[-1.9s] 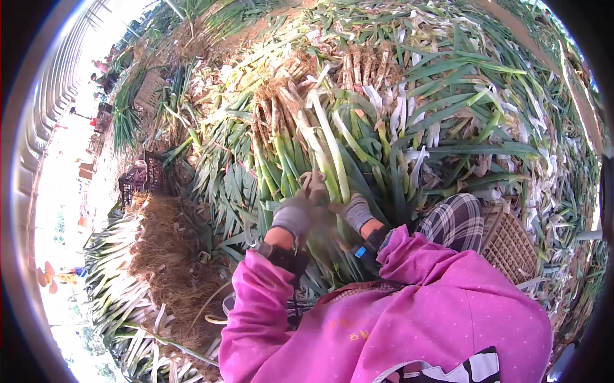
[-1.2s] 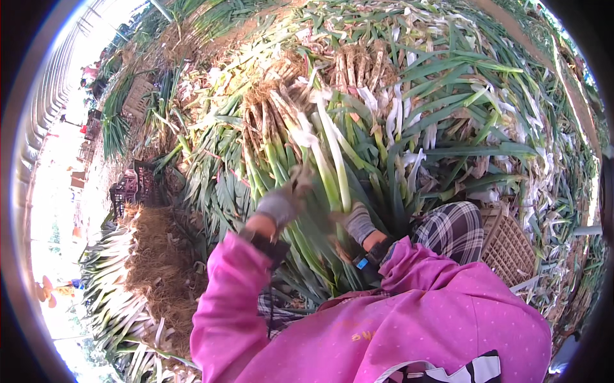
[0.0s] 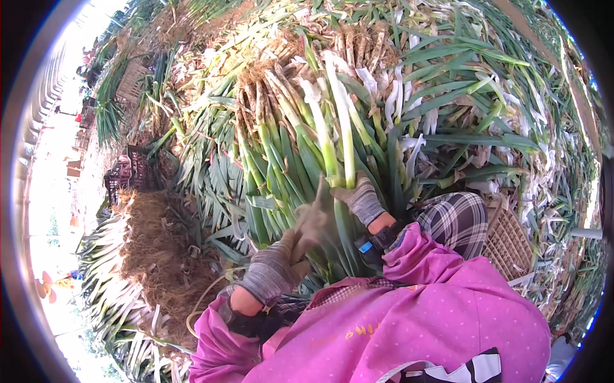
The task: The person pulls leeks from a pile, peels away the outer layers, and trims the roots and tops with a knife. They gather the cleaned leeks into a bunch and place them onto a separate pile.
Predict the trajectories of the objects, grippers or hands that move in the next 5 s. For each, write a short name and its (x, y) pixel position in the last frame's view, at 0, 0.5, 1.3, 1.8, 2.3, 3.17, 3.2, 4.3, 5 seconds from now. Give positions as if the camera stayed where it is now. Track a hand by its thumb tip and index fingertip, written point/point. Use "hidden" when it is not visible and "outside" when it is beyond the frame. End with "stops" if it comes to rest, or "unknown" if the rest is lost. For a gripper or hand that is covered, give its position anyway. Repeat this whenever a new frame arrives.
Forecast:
small knife: (319, 193) (340, 184) (355, 144) (365, 107) (362, 130) (267, 170) (264, 170) (263, 119) (307, 154)
bunch of peeled leeks: (340, 161) (356, 164) (368, 160) (372, 164) (375, 157) (293, 136) (292, 139) (309, 139) (349, 149)
left hand: (304, 262)/(295, 239) (331, 244)/(324, 208) (349, 194)/(337, 169) (364, 135)/(354, 119) (353, 153)/(345, 133) (262, 215)/(256, 196) (261, 212)/(256, 193) (265, 136)/(255, 129) (299, 191)/(294, 173)
right hand: (331, 189)/(344, 178) (347, 186)/(356, 177) (354, 182)/(366, 175) (358, 185)/(366, 179) (360, 178)/(367, 172) (282, 163)/(288, 155) (284, 162)/(291, 154) (306, 164)/(311, 151) (348, 171)/(349, 167)

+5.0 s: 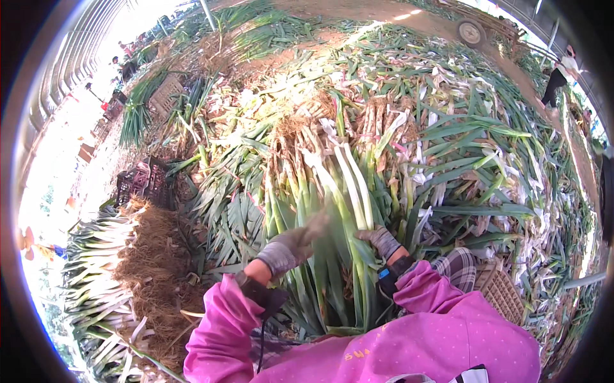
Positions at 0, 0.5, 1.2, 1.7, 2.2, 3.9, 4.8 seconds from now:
bunch of peeled leeks: (359, 213) (395, 212) (428, 189) (429, 258) (432, 210) hidden hidden
left hand: (313, 245)/(309, 228) (340, 279)/(330, 259) (439, 238)/(429, 198) (406, 302)/(410, 282) (430, 252)/(428, 216) unknown
right hand: (356, 232)/(357, 229) (386, 248)/(383, 235) (484, 148)/(511, 127) (534, 165)/(535, 149) (501, 174)/(487, 141) unknown

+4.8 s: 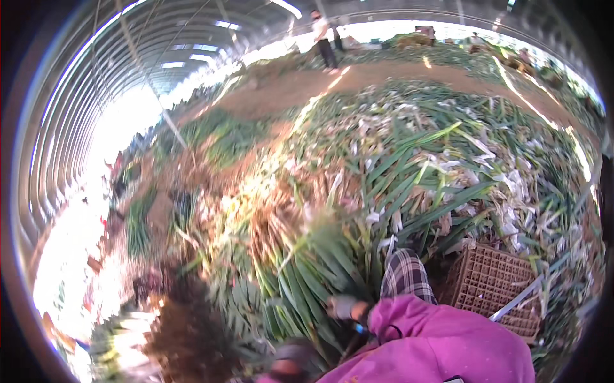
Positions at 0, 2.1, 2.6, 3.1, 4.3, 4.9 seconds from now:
small knife: hidden (267, 295) (295, 279) (293, 304) (304, 294) (325, 309)
bundle of unpeeled leeks: (293, 259) (280, 248) (293, 246) (304, 273) (290, 270) (294, 279)
left hand: (309, 348)/(311, 343) (279, 295)/(274, 291) (308, 288)/(301, 283) (303, 319)/(294, 313) (316, 320)/(303, 311) (337, 344)/(323, 327)
right hand: (329, 309)/(333, 307) (298, 252)/(311, 235) (314, 267)/(325, 244) (337, 275)/(338, 265) (317, 294)/(322, 287) (325, 296)/(330, 286)

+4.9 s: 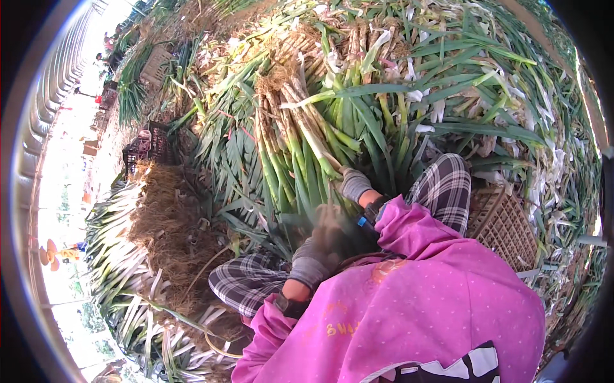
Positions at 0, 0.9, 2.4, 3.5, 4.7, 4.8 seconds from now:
small knife: (330, 203) (336, 187) (287, 146) (337, 174) (339, 135) (338, 130)
bunch of peeled leeks: (324, 158) (329, 158) (314, 143) (396, 132) (356, 132) (356, 130)
left hand: (337, 253)/(324, 227) (335, 240)/(327, 211) (303, 166)/(305, 146) (333, 225)/(323, 202) (332, 174)/(321, 155) (332, 170)/(321, 151)
right hand: (330, 181)/(338, 168) (335, 178)/(342, 165) (336, 167)/(342, 155) (388, 147)/(384, 129) (352, 152)/(358, 145) (353, 153)/(359, 145)

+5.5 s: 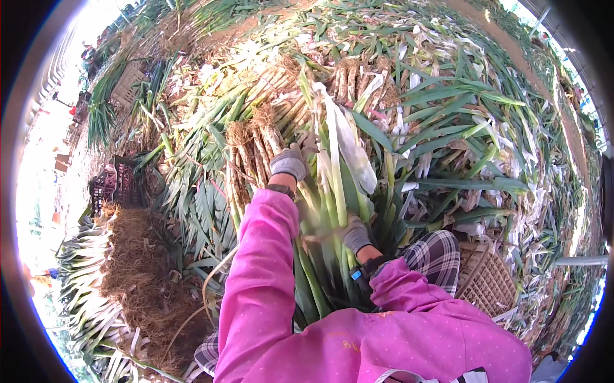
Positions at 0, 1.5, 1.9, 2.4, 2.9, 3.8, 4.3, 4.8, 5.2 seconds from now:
small knife: (309, 142) (305, 204) (300, 147) (328, 225) (312, 241) (291, 223) (279, 213) (307, 257) (321, 233)
bunch of peeled leeks: (338, 196) (337, 206) (346, 200) (354, 200) (389, 192) (321, 201) (318, 205) (363, 215) (360, 205)
left hand: (306, 161)/(294, 150) (303, 243)/(289, 225) (283, 180)/(270, 170) (315, 275)/(310, 250) (302, 282)/(297, 259) (276, 177)/(276, 163) (277, 247)/(270, 225) (288, 297)/(288, 280) (311, 279)/(305, 251)
right hand: (335, 227)/(344, 213) (329, 234)/(341, 224) (328, 235)/(337, 230) (352, 225)/(360, 218) (385, 208)/(378, 202) (313, 229)/(311, 229) (318, 226)/(315, 228) (367, 228)/(354, 223) (363, 220)/(345, 214)

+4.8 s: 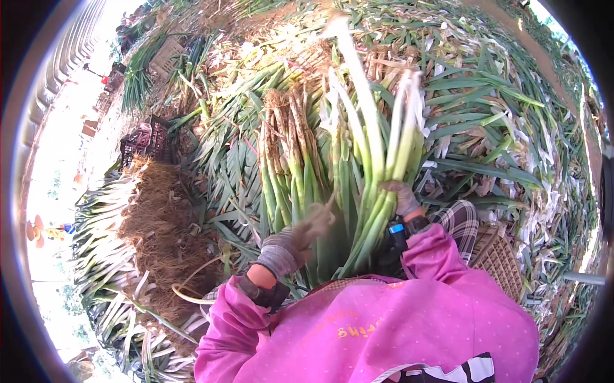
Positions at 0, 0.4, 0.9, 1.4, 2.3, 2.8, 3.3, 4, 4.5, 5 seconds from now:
small knife: (328, 205) (344, 184) (343, 180) (350, 140) (326, 135) (292, 174) (309, 231) hidden hidden hidden
bunch of peeled leeks: (384, 170) (381, 162) (377, 164) (383, 164) (366, 164) (348, 163) (358, 166) (354, 136) (333, 170) (349, 146)
left hand: (304, 242)/(307, 225) (329, 226)/(327, 199) (321, 216)/(318, 194) (332, 167)/(328, 147) (324, 150)/(320, 131) (295, 201)/(288, 180) (318, 258)/(299, 236) (376, 159)/(375, 138) (360, 204)/(347, 165) (369, 170)/(363, 162)
right hand: (386, 182)/(375, 179) (383, 175)/(367, 170) (377, 177)/(363, 171) (382, 182)/(374, 177) (360, 183)/(356, 184) (348, 180)/(345, 183) (359, 188)/(355, 192) (359, 222)/(365, 196) (390, 7)/(386, 2) (399, 123)/(401, 73)

